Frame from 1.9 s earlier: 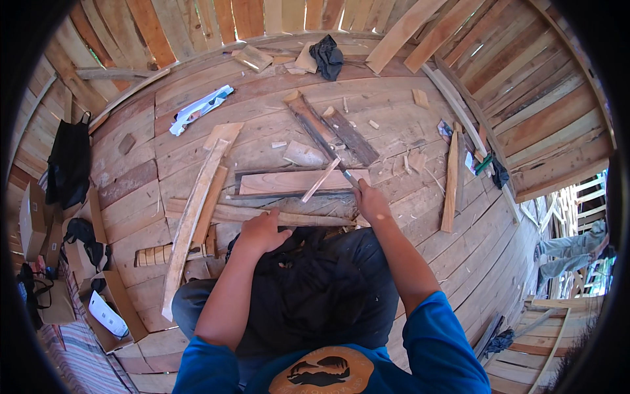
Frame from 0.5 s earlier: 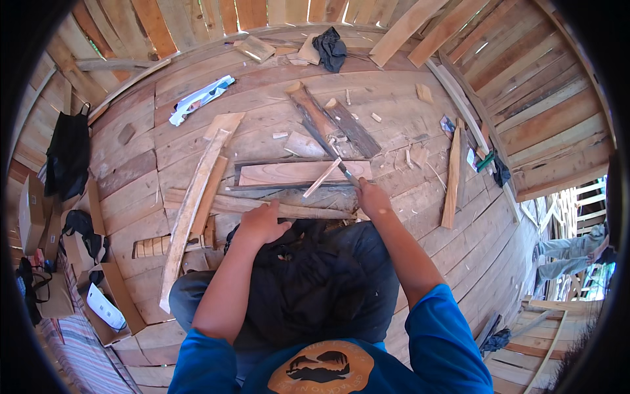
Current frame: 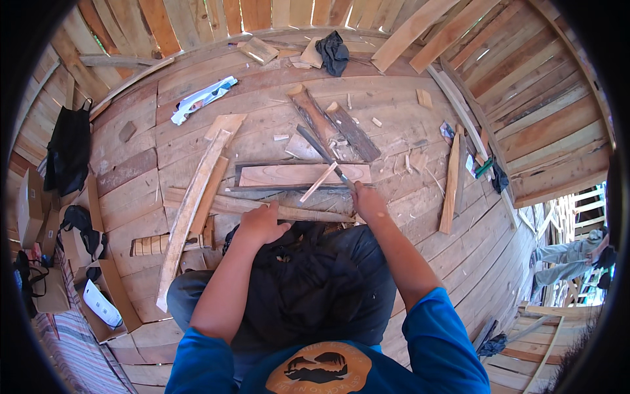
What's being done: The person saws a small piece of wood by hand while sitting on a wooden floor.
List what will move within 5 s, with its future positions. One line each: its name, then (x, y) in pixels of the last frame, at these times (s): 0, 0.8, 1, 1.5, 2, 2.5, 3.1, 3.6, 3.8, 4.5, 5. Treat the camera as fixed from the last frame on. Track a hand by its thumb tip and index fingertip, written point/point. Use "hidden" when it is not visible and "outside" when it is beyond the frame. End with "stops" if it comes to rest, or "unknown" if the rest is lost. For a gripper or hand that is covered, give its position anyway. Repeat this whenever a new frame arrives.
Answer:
hand saw with long wooden handle: (343, 177) (339, 171) (346, 167) (347, 166) (355, 181) (354, 185) (356, 187) (353, 190) (350, 190) (334, 187) (319, 180)
small pale wooden board: (319, 182) (319, 182) (317, 172) (318, 178) (319, 211) (312, 212) (309, 215) (306, 214) (304, 212) (295, 212) (281, 205)

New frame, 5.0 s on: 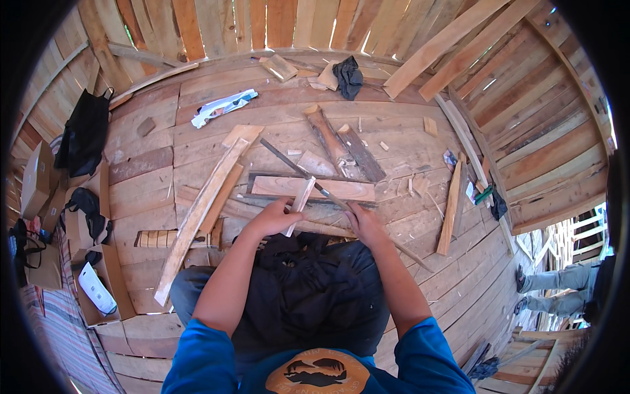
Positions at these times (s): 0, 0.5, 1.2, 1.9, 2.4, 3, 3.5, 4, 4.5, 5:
hand saw with long wooden handle: (328, 194) (337, 183) (335, 182) (331, 192) stops
small pale wooden board: (299, 205) (308, 193) stops
left hand: (302, 219)/(292, 203) (292, 231)/(278, 209) (289, 230)/(274, 211) (283, 230)/(268, 209) (281, 229)/(267, 209) unknown

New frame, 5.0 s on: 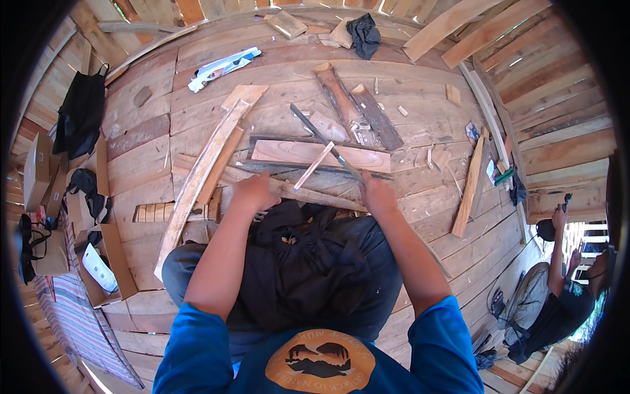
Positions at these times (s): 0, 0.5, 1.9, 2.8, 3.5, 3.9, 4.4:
hand saw with long wooden handle: (342, 161) (333, 158) (356, 168) (286, 299) (232, 336) (266, 321) (263, 346)
small pale wooden board: (314, 165) (302, 172) (308, 166) (216, 360) (72, 357) hidden hidden
left hand: (279, 202)/(264, 178) (295, 163)/(280, 153) (308, 190)/(299, 167) (337, 242)/(304, 216) (248, 233)/(206, 184) (250, 252)/(193, 204) (233, 287)/(184, 243)
right hand: (360, 186)/(365, 178) (355, 184)/(360, 179) (373, 186)/(374, 174) (384, 335)/(404, 315) (341, 368)/(315, 364) (335, 338)/(306, 333) (336, 356)/(302, 357)

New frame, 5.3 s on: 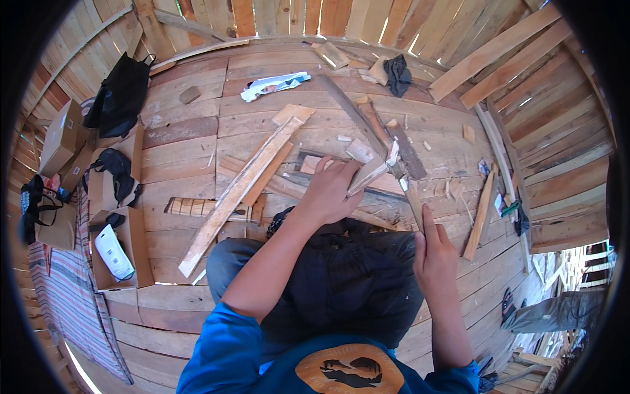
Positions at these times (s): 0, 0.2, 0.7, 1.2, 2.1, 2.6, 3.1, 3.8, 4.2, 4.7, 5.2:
hand saw with long wooden handle: (404, 180) (404, 189) (386, 188) (389, 177) (380, 184) (378, 183) (383, 178) (376, 184) stops
small pale wooden board: (371, 172) (378, 188) (367, 184) (369, 163) stops
left hand: (359, 190)/(355, 172) (362, 206)/(353, 194) (350, 206)/(345, 195) (332, 207)/(326, 189) (322, 208)/(315, 191) (319, 208)/(312, 191) stops
right hand: (416, 235)/(424, 208) (420, 225)/(423, 215) (403, 212)/(409, 211) (400, 200)/(407, 200) (393, 203)/(399, 201) stops

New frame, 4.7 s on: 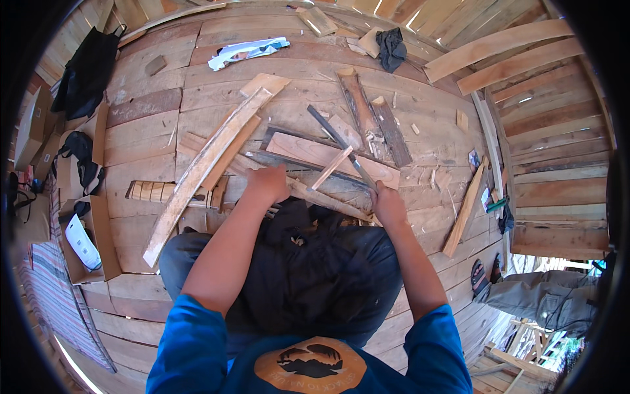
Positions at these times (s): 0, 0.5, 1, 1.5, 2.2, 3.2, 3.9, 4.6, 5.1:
hand saw with long wooden handle: (357, 165) (355, 167) (352, 159) (356, 164) (371, 173) (343, 215) (381, 176) (340, 158) (336, 158)
small pale wooden board: (332, 168) (332, 168) (326, 164) (338, 156) (337, 164) (353, 202) (348, 189) (323, 155) (307, 160)
left hand: (282, 192)/(277, 174) (281, 192)/(277, 173) (312, 173)/(289, 158) (327, 186)/(316, 163) (340, 198)/(325, 167) (352, 205)/(359, 169) (332, 206)/(320, 190) (288, 201)/(280, 177) (277, 214)/(272, 184)
right hand: (370, 188)/(378, 186) (368, 189)/(376, 185) (366, 187)/(373, 186) (364, 186)/(372, 184) (369, 187)/(377, 185) (375, 280)/(392, 246) (404, 223)/(410, 203) (360, 184)/(367, 183) (357, 185)/(365, 185)

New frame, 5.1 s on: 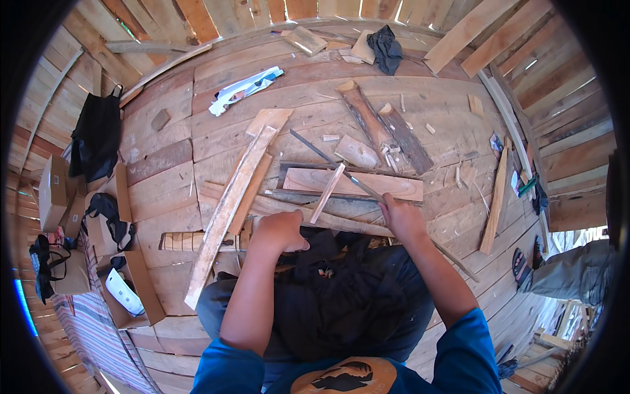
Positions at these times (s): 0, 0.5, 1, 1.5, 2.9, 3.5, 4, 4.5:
left hand: (304, 249)/(296, 219) (305, 243)/(296, 215) (302, 240)/(292, 211) (293, 230)/(285, 212) (291, 229)/(282, 204) (288, 228)/(280, 207) (291, 228)/(282, 203) (291, 228)/(281, 202)

